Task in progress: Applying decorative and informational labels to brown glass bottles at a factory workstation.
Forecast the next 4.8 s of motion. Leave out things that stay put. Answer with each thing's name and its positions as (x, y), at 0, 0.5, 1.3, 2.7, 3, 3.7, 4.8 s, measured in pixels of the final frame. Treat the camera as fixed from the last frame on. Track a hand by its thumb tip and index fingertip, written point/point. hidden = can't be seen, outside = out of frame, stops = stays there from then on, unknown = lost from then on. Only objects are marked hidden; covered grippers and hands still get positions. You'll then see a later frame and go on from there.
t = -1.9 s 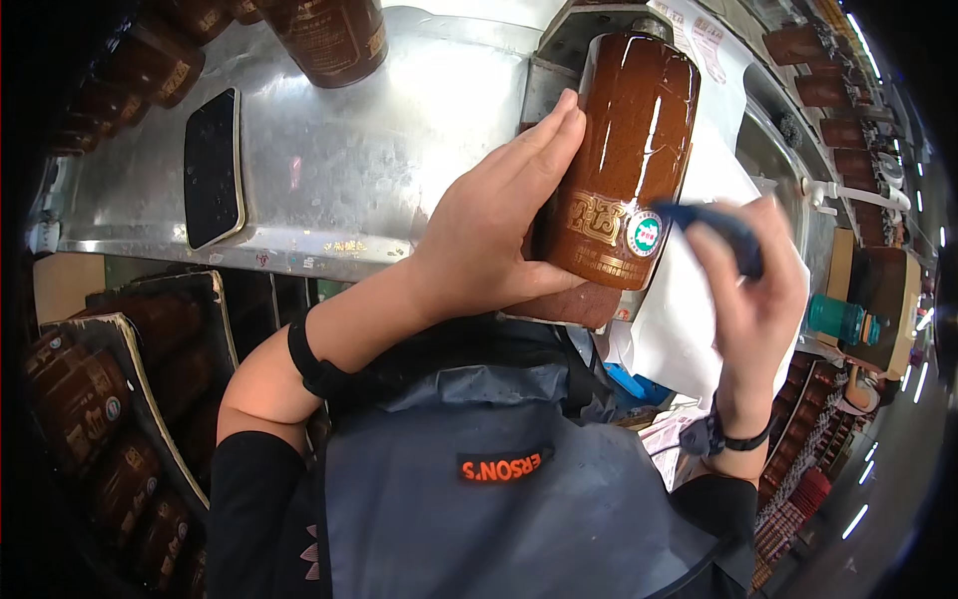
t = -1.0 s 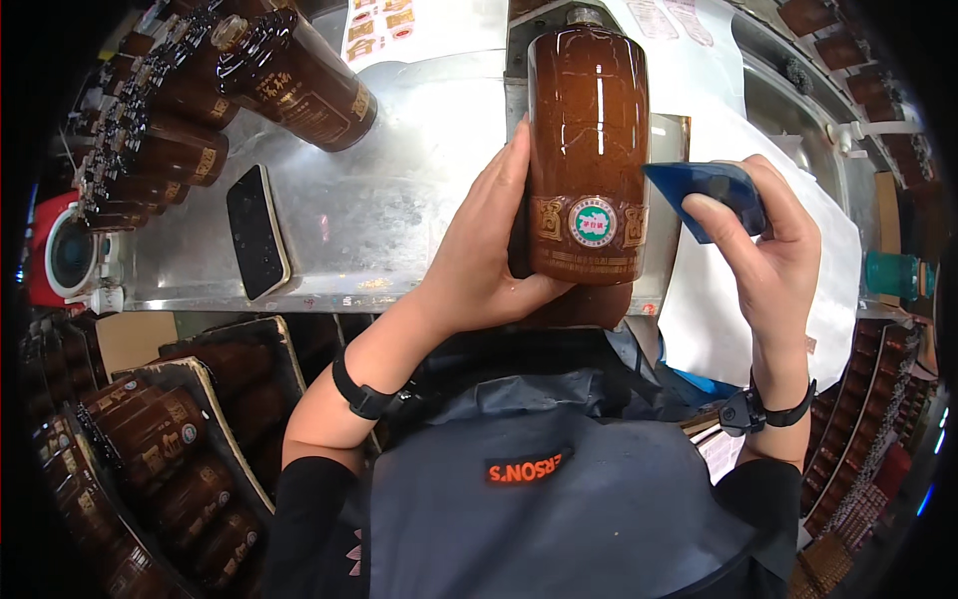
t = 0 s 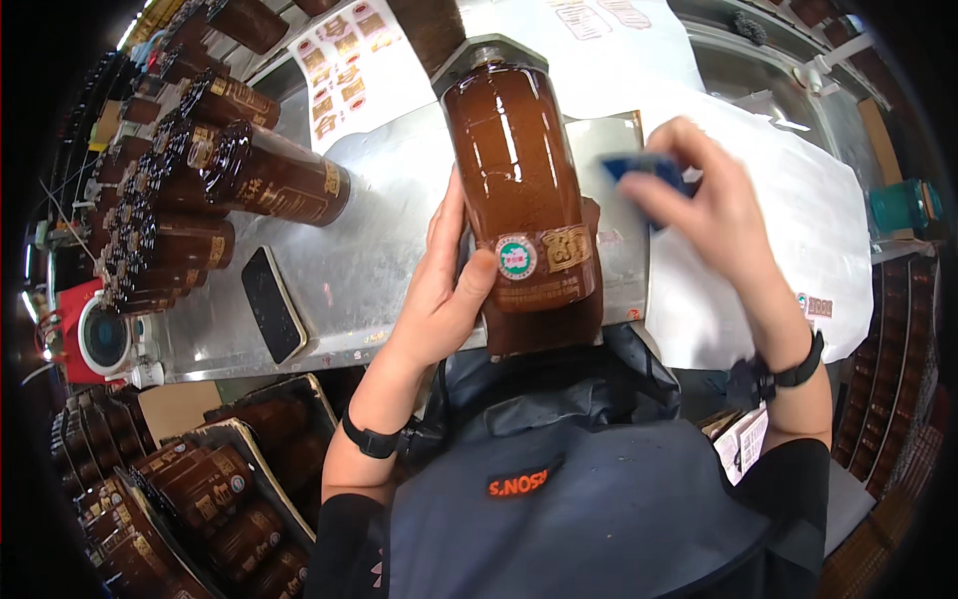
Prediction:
brown glass bottle with gold labels: (516, 183) (522, 184) (535, 198) (529, 198) (542, 202) (543, 205) (524, 186)
blue plastic squeegee: (647, 177) (692, 153) outside hidden outside (426, 8) (749, 143)
gold character label with red logo: (371, 27) (371, 27) (371, 27) (378, 10) (379, 5) (343, 22) (651, 98)
left hand: (493, 252)/(459, 172) (564, 297)/(454, 150) (509, 285)/(473, 189) (487, 239)/(469, 184) (501, 238)/(486, 183) (503, 253)/(485, 194) (569, 285)/(449, 151)
right hand: (632, 190)/(647, 168) (694, 133)/(675, 101) (393, 4)/outside (419, 6)/(415, 2) outside (373, 5)/outside (687, 81)/(678, 73)

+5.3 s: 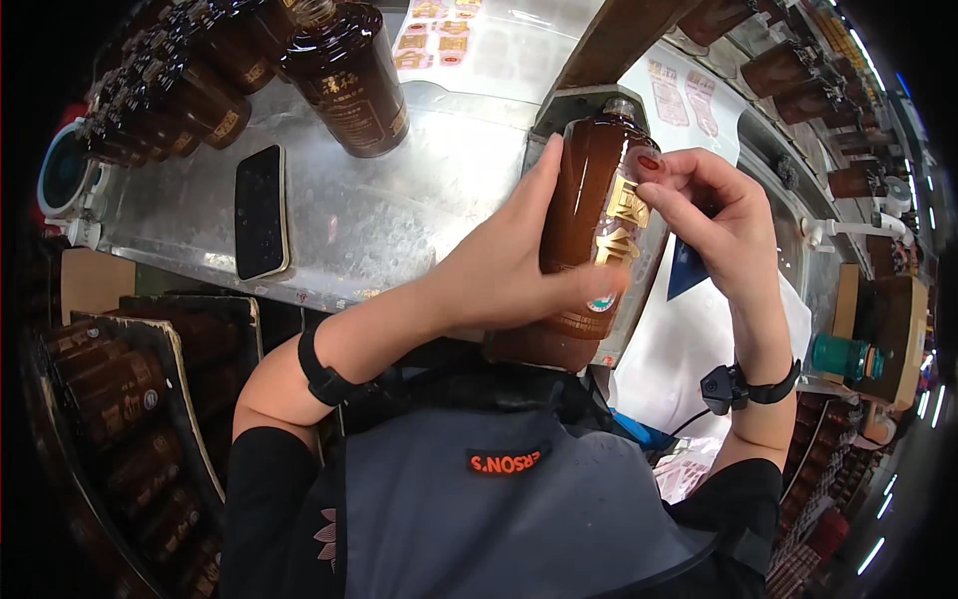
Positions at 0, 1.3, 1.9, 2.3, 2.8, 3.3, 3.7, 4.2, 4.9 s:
blue plastic squeegee: (686, 270) (669, 259) (672, 274) (660, 279) (653, 280) (650, 279) (654, 259) (656, 260) (671, 183)
gold character label with red logo: (626, 213) (613, 207) (606, 206) stops
right hand: (646, 190)/(644, 176) (631, 180)/(639, 181) (649, 186)/(645, 153) (626, 196)/(631, 152) (622, 197)/(630, 152) (621, 192)/(629, 151) (626, 165)/(619, 142) (626, 165)/(619, 142) (697, 143)/(669, 133)

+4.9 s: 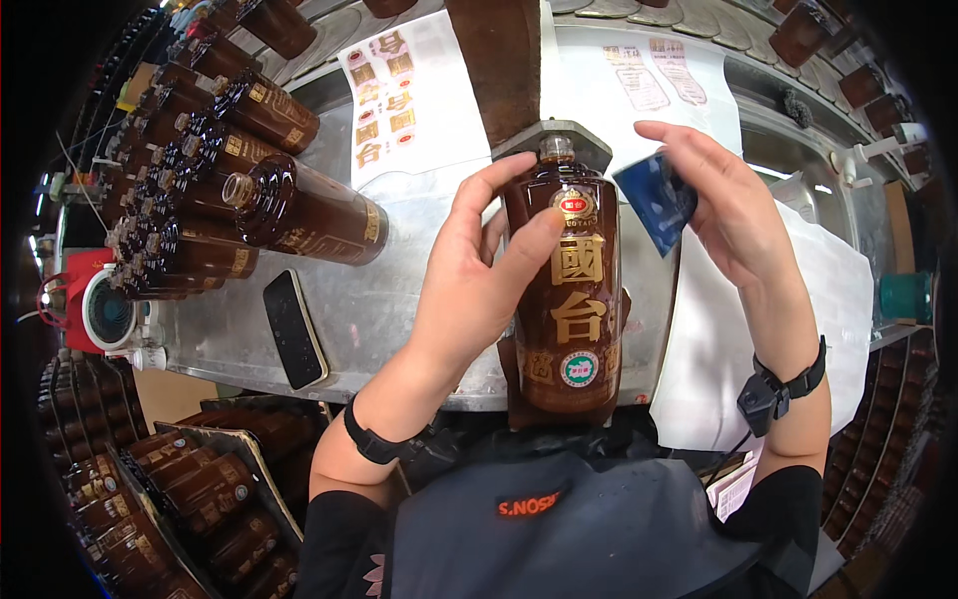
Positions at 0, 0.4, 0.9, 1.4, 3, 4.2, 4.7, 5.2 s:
blue plastic squeegee: (656, 198) (653, 210) (647, 224) (648, 221) (658, 312) (686, 302) (657, 356) (654, 360)
left hand: (560, 219)/(535, 166) (568, 220)/(547, 162) (585, 223)/(558, 155) (586, 218)/(559, 161) (580, 258)/(517, 177) (555, 298)/(514, 202) (582, 333)/(527, 210) (588, 320)/(548, 213)
right hand: (669, 141)/(638, 136) (651, 186)/(637, 150) (645, 197)/(625, 158) (648, 187)/(631, 154) (603, 229)/(601, 189) (683, 218)/(662, 246) (620, 295)/(627, 298) (615, 298)/(630, 298)

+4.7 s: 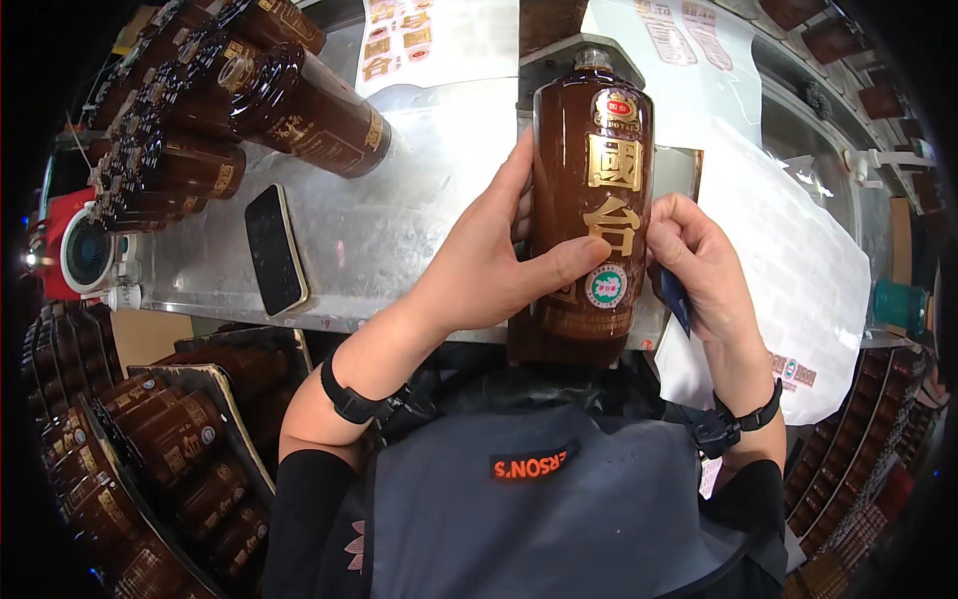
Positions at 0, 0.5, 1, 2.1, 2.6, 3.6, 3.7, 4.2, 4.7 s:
blue plastic squeegee: (675, 297) (671, 300) (671, 296) (623, 259) (562, 273) (620, 135) (609, 177) (589, 221) (616, 188)
gold character label with red logo: (615, 172) (614, 170) (615, 167) (619, 167) (631, 169) (619, 188) (618, 193) (618, 179) (600, 185)
left hand: (605, 256)/(551, 127) (615, 239)/(575, 130) (611, 223)/(581, 134) (576, 343)/(545, 154) (573, 321)/(551, 156) (578, 323)/(549, 161) (576, 325)/(547, 165) (569, 322)/(544, 165) (566, 326)/(538, 155)
right hand: (642, 226)/(646, 232) (637, 228)/(650, 233) (639, 222)/(648, 227) (639, 277)/(611, 252) (640, 237)/(603, 220) (676, 171)/(636, 123) (662, 205)/(617, 158) (640, 260)/(607, 237) (629, 214)/(605, 175)

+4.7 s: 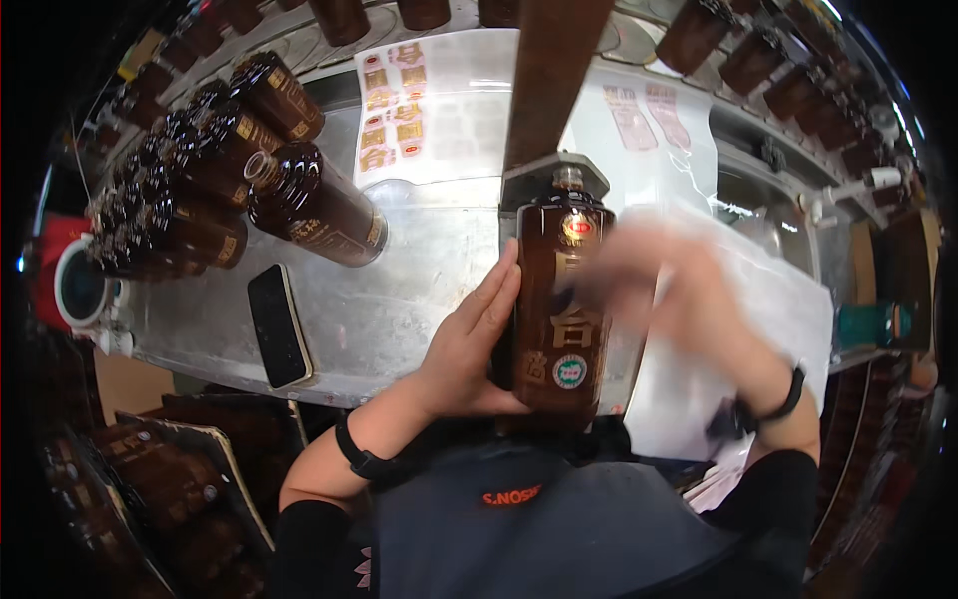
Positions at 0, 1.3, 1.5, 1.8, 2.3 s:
brown glass bottle with gold labels: (563, 299) (535, 287) (550, 287) (584, 286) (622, 277)
blue plastic squeegee: (587, 288) (650, 205) (629, 237) (580, 308) (572, 341)
gold character label with red logo: (573, 280) (558, 273) (568, 277) (583, 262) (596, 262)
right hand: (597, 308)/(578, 278) (614, 274)/(595, 257) (584, 352)/(556, 354) (607, 303)/(575, 281) (618, 288)/(591, 274)

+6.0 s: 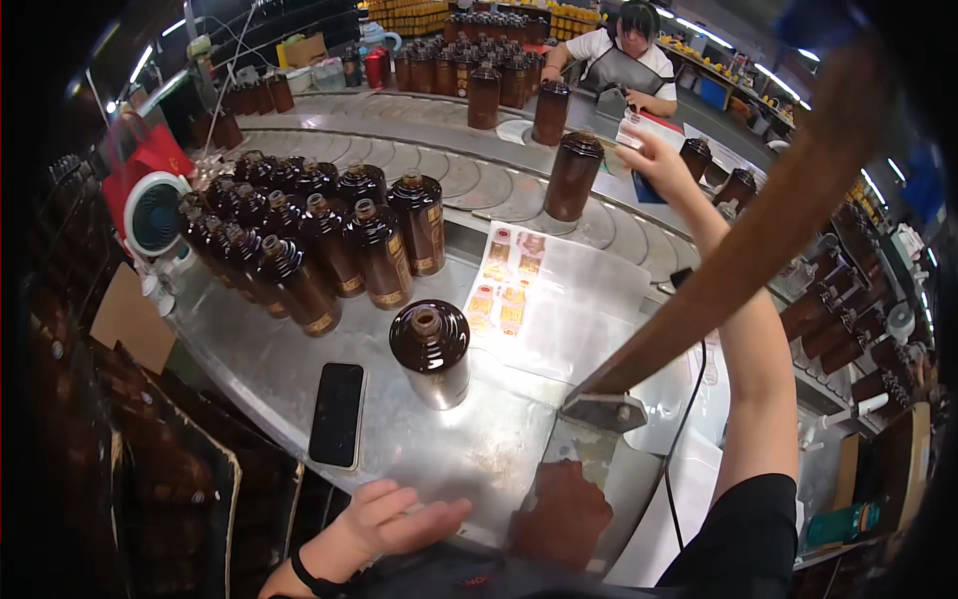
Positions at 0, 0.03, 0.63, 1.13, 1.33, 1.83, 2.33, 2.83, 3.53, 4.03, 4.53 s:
blue plastic squeegee: (647, 187) (642, 184) (734, 331) (787, 583) (710, 523) (635, 525) (746, 548) outside outside outside outside
plain brown glass bottle: (573, 177) (573, 177) (678, 211) (699, 596) (618, 561) (581, 492) (585, 483) stops
left hand: (448, 515)/(456, 509) (449, 510)/(452, 501) (462, 504)/(470, 492) outside/(689, 515) (637, 576)/(653, 491) (598, 453)/(594, 426) (500, 438)/(509, 399) (463, 431)/(481, 405) (443, 458)/(461, 435) (479, 479)/(493, 460) (469, 485)/(479, 459)
right hand: (610, 162)/(613, 145) (609, 149)/(613, 125) (707, 177)/(719, 182) (776, 538)/(777, 510) (699, 469)/(683, 449) (611, 480)/(606, 447) (754, 507)/(749, 507) outside (721, 592)/(728, 583) (709, 592)/(717, 589) (717, 586)/(724, 580)

